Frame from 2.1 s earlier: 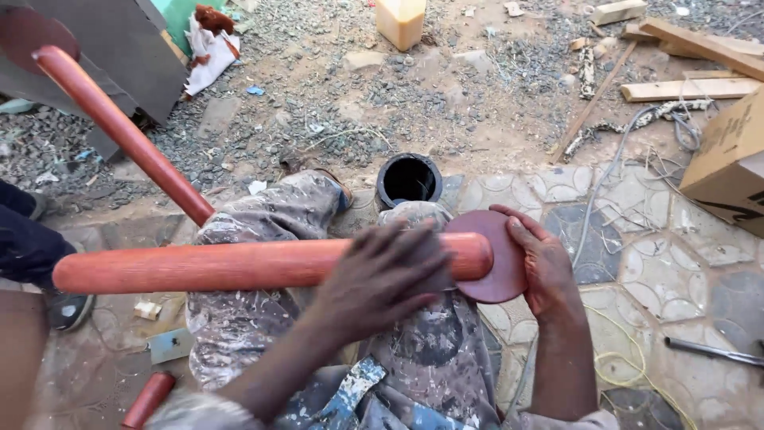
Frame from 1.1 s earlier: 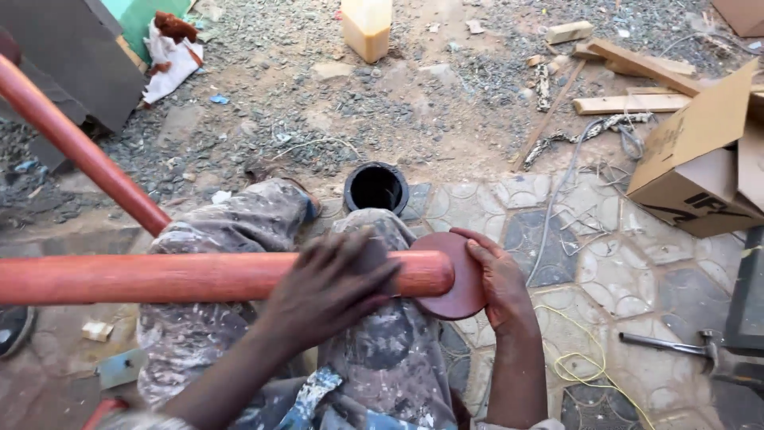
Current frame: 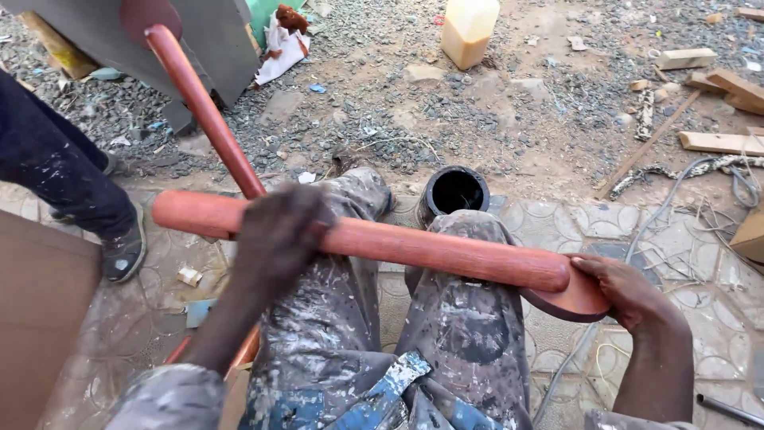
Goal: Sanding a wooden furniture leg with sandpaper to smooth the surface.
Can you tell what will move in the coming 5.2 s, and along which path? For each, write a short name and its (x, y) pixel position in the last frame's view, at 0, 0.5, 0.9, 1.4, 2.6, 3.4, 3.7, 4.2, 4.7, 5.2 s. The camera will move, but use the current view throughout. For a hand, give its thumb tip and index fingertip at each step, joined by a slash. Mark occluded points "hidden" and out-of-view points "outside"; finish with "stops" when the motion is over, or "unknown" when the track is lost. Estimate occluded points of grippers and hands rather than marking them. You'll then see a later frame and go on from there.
red-brown wooden furniture leg with round disc: (376, 242) (361, 246) (364, 239) (397, 247) (428, 209) (427, 204) (423, 199) (443, 204) (449, 195) (447, 196)
folded piece of sandpaper: (308, 221) (479, 258) (381, 241) (387, 241) (371, 215) (382, 192) (380, 192) (396, 221) (409, 172) (408, 202)
left hand: (326, 222)/(324, 187) (504, 292)/(487, 221) (385, 277)/(384, 200) (382, 270)/(395, 200) (388, 195)/(351, 181) (405, 181)/(366, 162) (406, 179)/(367, 167) (421, 197)/(382, 181) (433, 160)/(395, 145) (432, 175)/(393, 168)
right hand: (580, 261)/(563, 264) (576, 233)/(573, 220) (577, 247)/(575, 239) (506, 236)/(510, 214) (398, 230)/(408, 214) (395, 262)/(402, 243) (409, 266)/(415, 247) (427, 254)/(435, 237) (432, 251)/(439, 232) (436, 250)/(443, 232)

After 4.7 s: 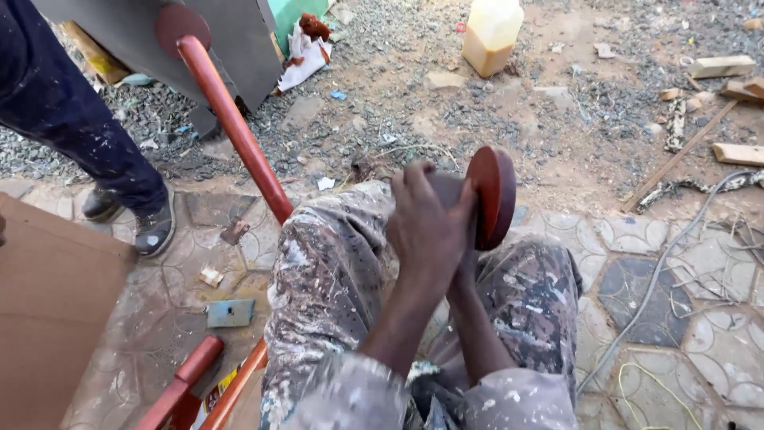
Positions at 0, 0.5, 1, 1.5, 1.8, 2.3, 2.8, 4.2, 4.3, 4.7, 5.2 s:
red-brown wooden furniture leg with round disc: (480, 217) (477, 218) (467, 218) (469, 215) (468, 212) (462, 228) (469, 221) (485, 238) (501, 233) (495, 238) (480, 249)
folded piece of sandpaper: (444, 197) (442, 227) (430, 197) (446, 220) (449, 224) (433, 248) (444, 234) (456, 228) (488, 224) (461, 249) (461, 241)
left hand: (469, 186)/(431, 169) (468, 202)/(428, 192) (449, 176)/(423, 165) (477, 221)/(436, 189) (477, 217)/(437, 195) (460, 247)/(428, 223) (466, 239)/(435, 204) (464, 232)/(466, 210) (490, 240)/(496, 211) (463, 266)/(466, 232) (473, 251)/(481, 224)
right hand: (460, 273)/(467, 255) (464, 273)/(472, 254) (473, 275)/(479, 255) (475, 271)/(481, 251) (473, 270)/(479, 250) (473, 271)/(480, 250) (444, 256)/(452, 231) (454, 246)/(481, 225) (457, 251)/(487, 226) (470, 244)/(496, 224) (463, 257)/(483, 234)

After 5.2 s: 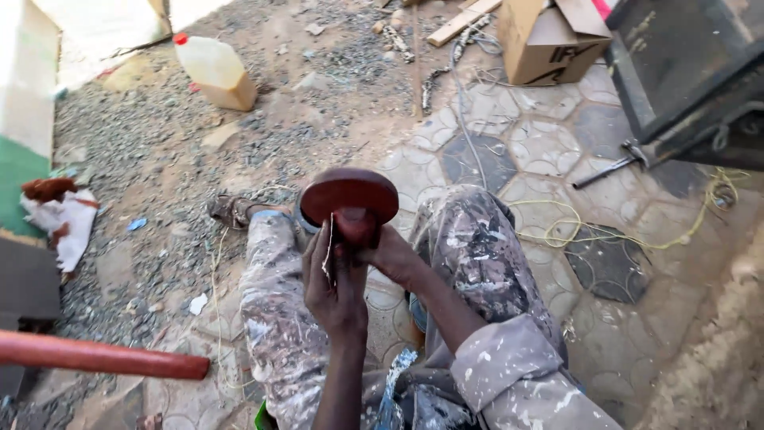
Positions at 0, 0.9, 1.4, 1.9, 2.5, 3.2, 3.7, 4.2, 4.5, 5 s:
red-brown wooden furniture leg with round disc: (353, 235) (358, 231) (344, 223) (351, 219) (352, 211) (387, 210) (365, 225) (365, 228) (361, 226) (360, 225)
folded piece of sandpaper: (328, 251) (327, 239) (333, 218) (346, 226) (356, 213) (389, 218) (349, 238) (342, 244) (349, 253) (346, 245)
left hand: (343, 248)/(329, 225) (343, 241)/(338, 230) (346, 219)/(327, 193) (351, 232)/(335, 200) (364, 222)/(342, 189) (400, 223)/(383, 192) (361, 232)/(351, 210) (356, 238)/(349, 219) (363, 243)/(356, 230) (355, 237)/(348, 221)
right hand: (348, 252)/(345, 223) (347, 249)/(342, 221) (340, 261)/(332, 233) (342, 267)/(331, 240) (343, 268)/(332, 241) (370, 255)/(361, 227) (357, 253)/(350, 227) (360, 255)/(347, 219) (359, 252)/(355, 236) (367, 261)/(350, 256)

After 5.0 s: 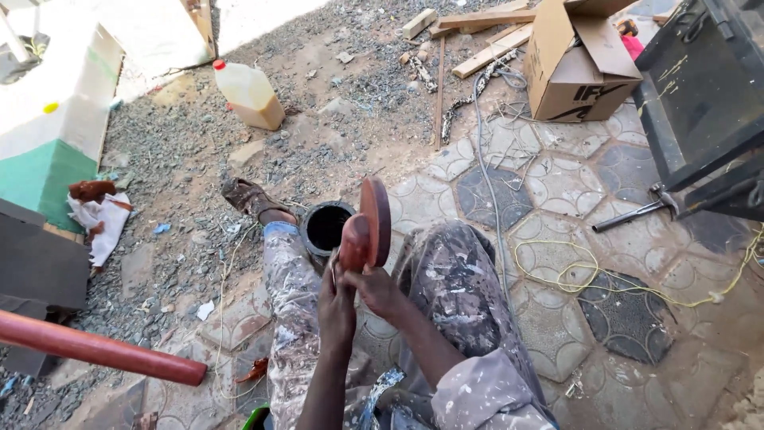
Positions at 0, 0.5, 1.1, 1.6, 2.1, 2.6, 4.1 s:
red-brown wooden furniture leg with round disc: (355, 251) (406, 249) (373, 266) (373, 277) (369, 286) (363, 290) (404, 285)
folded piece of sandpaper: (333, 272) (371, 294) (310, 282) (329, 282) (264, 323) (349, 285) (346, 297)
left hand: (341, 266)/(339, 248) (357, 283)/(372, 290) (324, 275)/(308, 240) (341, 308)/(325, 272) (237, 316)/(223, 316) (358, 286)/(341, 264) (359, 291)/(342, 266)
right hand: (357, 287)/(341, 280) (411, 226)/(406, 220) (479, 227)/(466, 219) (527, 286)/(510, 271) (334, 317)/(341, 274) (376, 310)/(364, 262) (455, 190)/(442, 229)

